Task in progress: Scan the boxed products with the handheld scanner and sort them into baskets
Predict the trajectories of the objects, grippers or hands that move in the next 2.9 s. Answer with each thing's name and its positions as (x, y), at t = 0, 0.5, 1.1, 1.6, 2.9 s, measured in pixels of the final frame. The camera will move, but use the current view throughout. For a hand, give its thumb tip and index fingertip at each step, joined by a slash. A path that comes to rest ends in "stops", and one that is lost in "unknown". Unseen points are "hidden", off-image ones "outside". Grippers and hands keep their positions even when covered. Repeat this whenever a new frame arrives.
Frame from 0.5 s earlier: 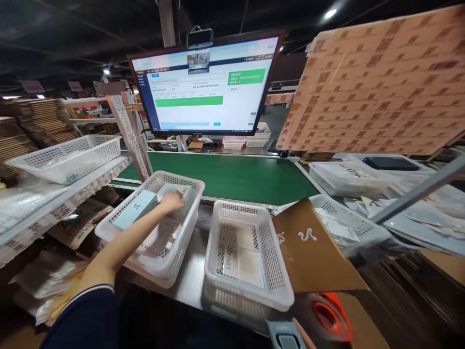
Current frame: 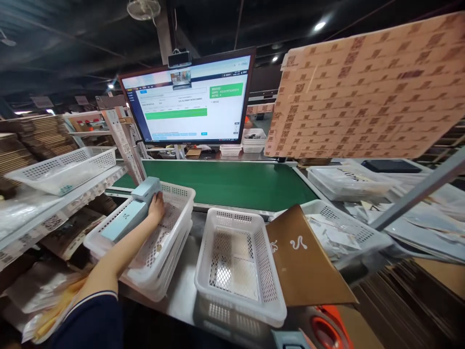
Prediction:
gray handheld scanner: hidden (264, 299) (254, 279) (229, 250) (237, 273)
light blue box: (147, 189) (147, 189) (147, 189) (171, 184) (244, 232)
long light blue box: (124, 220) (124, 220) (124, 220) (124, 220) (134, 222)
left hand: (164, 206)/(168, 203) (175, 191)/(176, 192) (215, 214)/(215, 202) (163, 179)/(150, 171) (135, 221)/(122, 212)

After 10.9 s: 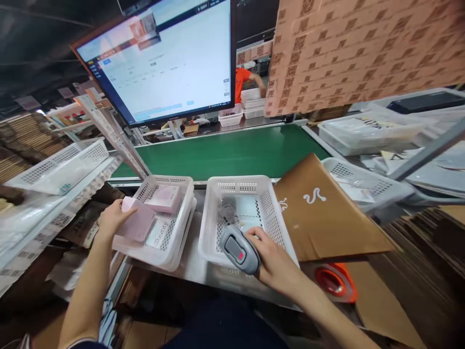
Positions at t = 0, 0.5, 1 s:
gray handheld scanner: (238, 249) (264, 225) (270, 232)
large pink box: (136, 220) (209, 195) (241, 205)
left hand: (136, 206)/(122, 202) (190, 180)/(182, 175) (164, 186)/(163, 189)
right hand: (254, 260)/(243, 249) (271, 240)/(267, 232) (277, 244)/(271, 237)

